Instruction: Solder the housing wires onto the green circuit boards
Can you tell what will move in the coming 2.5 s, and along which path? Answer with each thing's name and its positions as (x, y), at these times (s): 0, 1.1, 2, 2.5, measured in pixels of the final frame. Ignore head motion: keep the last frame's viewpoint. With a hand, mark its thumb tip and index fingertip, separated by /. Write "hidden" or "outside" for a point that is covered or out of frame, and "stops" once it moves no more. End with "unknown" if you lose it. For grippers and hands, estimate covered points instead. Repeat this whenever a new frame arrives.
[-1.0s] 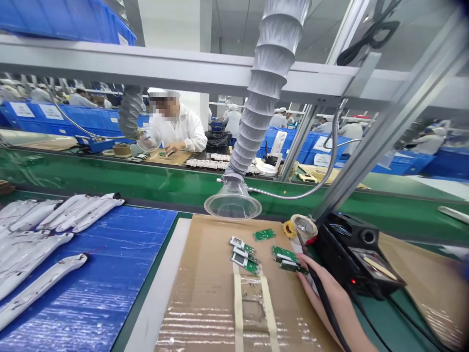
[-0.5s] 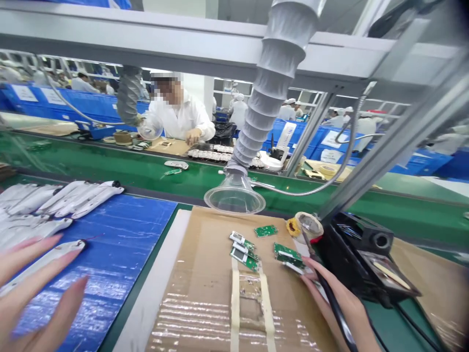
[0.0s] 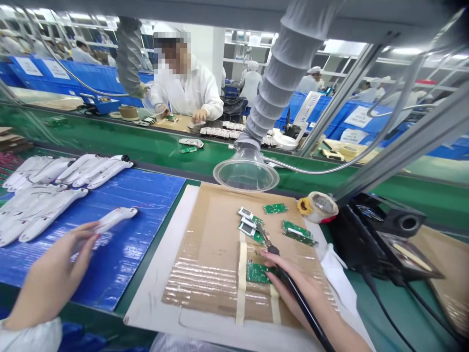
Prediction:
black soldering iron: (288, 282) (291, 274) (289, 274) (310, 309)
white plastic housing with wires: (103, 226) (227, 294) (232, 300) (220, 315)
left hand: (98, 240)/(98, 233) (246, 251)/(248, 254) (252, 258)/(252, 263) (243, 267)/(244, 274)
right hand: (272, 269)/(262, 251) (268, 272)/(274, 248) (269, 268)/(275, 249) (301, 303)/(291, 292)

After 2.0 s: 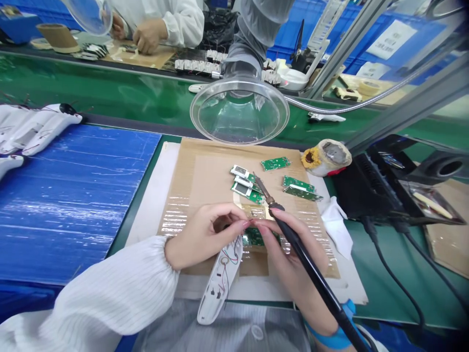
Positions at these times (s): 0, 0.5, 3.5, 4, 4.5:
black soldering iron: (292, 239) (313, 271) hidden hidden hidden
white plastic housing with wires: (221, 276) (210, 284) hidden hidden (195, 283)
green solder wire spool: hidden hidden outside outside (177, 186)
left hand: (247, 223)/(246, 228) (237, 230)/(237, 237) outside outside (156, 160)/(164, 156)
right hand: (266, 232)/(276, 212) (302, 264)/(291, 254) unknown

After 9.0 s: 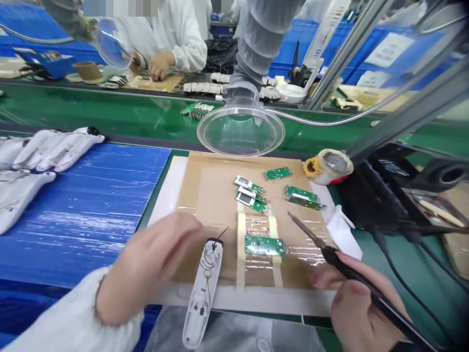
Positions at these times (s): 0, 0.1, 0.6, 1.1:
black soldering iron: hidden (343, 267) (308, 279) (305, 288)
white plastic housing with wires: (203, 291) (204, 295) (206, 300) (208, 301)
left hand: (188, 234)/(199, 229) (205, 254)/(219, 248) (241, 240)/(236, 247) (240, 241)/(237, 243)

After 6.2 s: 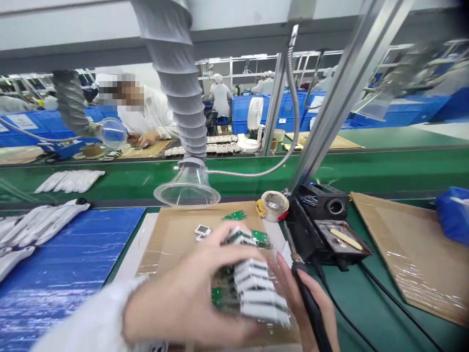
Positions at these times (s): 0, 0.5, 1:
black soldering iron: hidden (294, 284) (273, 271)
stack of circuit boards with displays: (253, 279) (267, 296) (248, 270)
left hand: (252, 316)/(274, 261) (267, 344)/(273, 286) (245, 296)/(247, 262)

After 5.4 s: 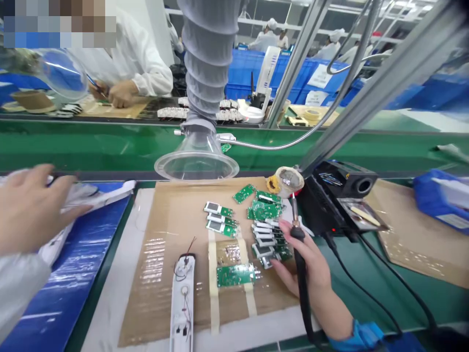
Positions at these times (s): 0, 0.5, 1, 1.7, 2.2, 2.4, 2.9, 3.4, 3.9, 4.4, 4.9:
black soldering iron: (300, 257) (301, 272) (290, 278) (265, 304) (274, 310) (269, 301) (269, 301) (260, 287) (257, 292) (257, 293) (280, 277)
white plastic housing with wires: (182, 305) (186, 316) (184, 333) (189, 347) outside (189, 349) (191, 346) (186, 329) (185, 308) (195, 303) (168, 272)
right hand: (274, 256)/(283, 237) (272, 268)/(281, 251) (286, 275)/(282, 260) (264, 300)/(256, 290) (273, 307)/(261, 300) (273, 297)/(261, 291) (275, 296)/(263, 289) (240, 280)/(236, 264) (237, 281)/(231, 268) (238, 283)/(232, 269) (270, 278)/(273, 254)

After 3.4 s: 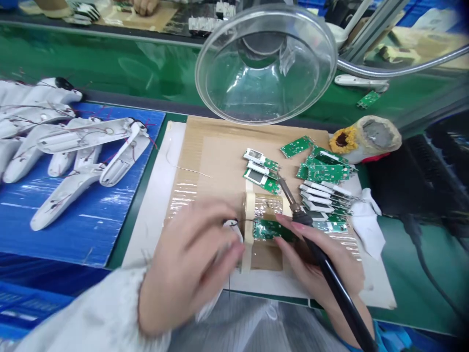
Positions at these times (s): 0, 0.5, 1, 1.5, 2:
black soldering iron: (315, 250) (307, 254) (307, 254) (364, 249) (335, 250)
white plastic housing with wires: (220, 264) (218, 245) (227, 244) (200, 209) (199, 208)
left hand: (237, 241)/(241, 243) (236, 232)/(236, 223) (256, 277)/(261, 261) (243, 223)/(248, 227) (244, 223)/(245, 227)
right hand: (279, 236)/(286, 219) (275, 236)/(279, 222) (275, 238)/(281, 223) (337, 245)/(362, 219) (332, 238)/(316, 237)

